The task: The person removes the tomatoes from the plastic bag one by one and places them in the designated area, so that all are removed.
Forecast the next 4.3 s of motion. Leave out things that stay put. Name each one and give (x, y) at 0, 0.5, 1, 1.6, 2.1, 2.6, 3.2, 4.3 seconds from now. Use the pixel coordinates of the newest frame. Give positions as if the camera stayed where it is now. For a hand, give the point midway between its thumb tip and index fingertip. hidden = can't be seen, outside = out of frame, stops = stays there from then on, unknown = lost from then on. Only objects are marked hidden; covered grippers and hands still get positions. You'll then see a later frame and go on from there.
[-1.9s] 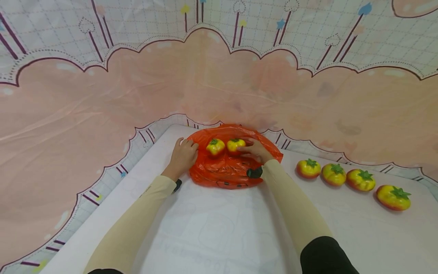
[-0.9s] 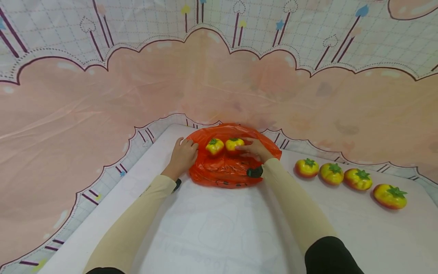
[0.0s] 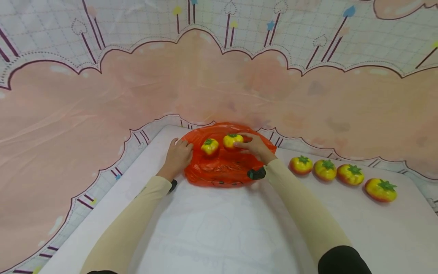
yellow-red tomato: (233, 142) (234, 140) (237, 138) (242, 136) (250, 135) (260, 136) (278, 141) (316, 149)
right hand: (232, 138) (232, 137) (235, 136) (240, 134) (248, 133) (258, 133) (278, 139) (316, 145)

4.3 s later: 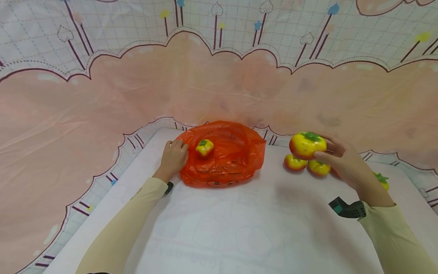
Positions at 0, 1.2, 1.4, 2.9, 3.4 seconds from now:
yellow-red tomato: (308, 145) (334, 158) (335, 162) (344, 172) (346, 172)
right hand: (308, 142) (335, 154) (335, 158) (342, 169) (344, 171)

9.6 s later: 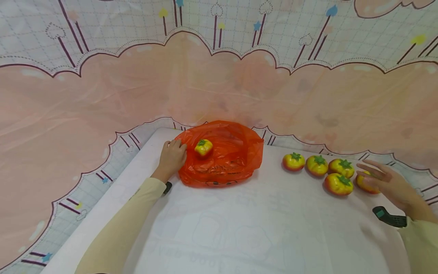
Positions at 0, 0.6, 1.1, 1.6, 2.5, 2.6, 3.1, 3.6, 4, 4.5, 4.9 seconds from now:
right hand: (356, 166) (333, 156) (314, 153) (299, 151) (260, 149) (257, 150) (257, 142) (250, 137) (232, 135) (213, 136) (206, 139)

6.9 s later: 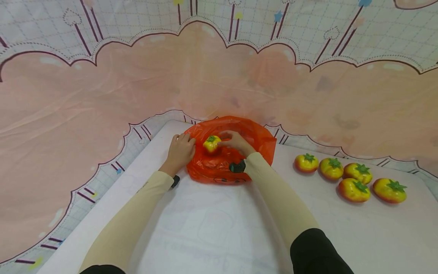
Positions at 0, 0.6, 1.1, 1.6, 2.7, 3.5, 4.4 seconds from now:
yellow-red tomato: (212, 144) (212, 145) (213, 146) (213, 146) (215, 146) (219, 144) (221, 135)

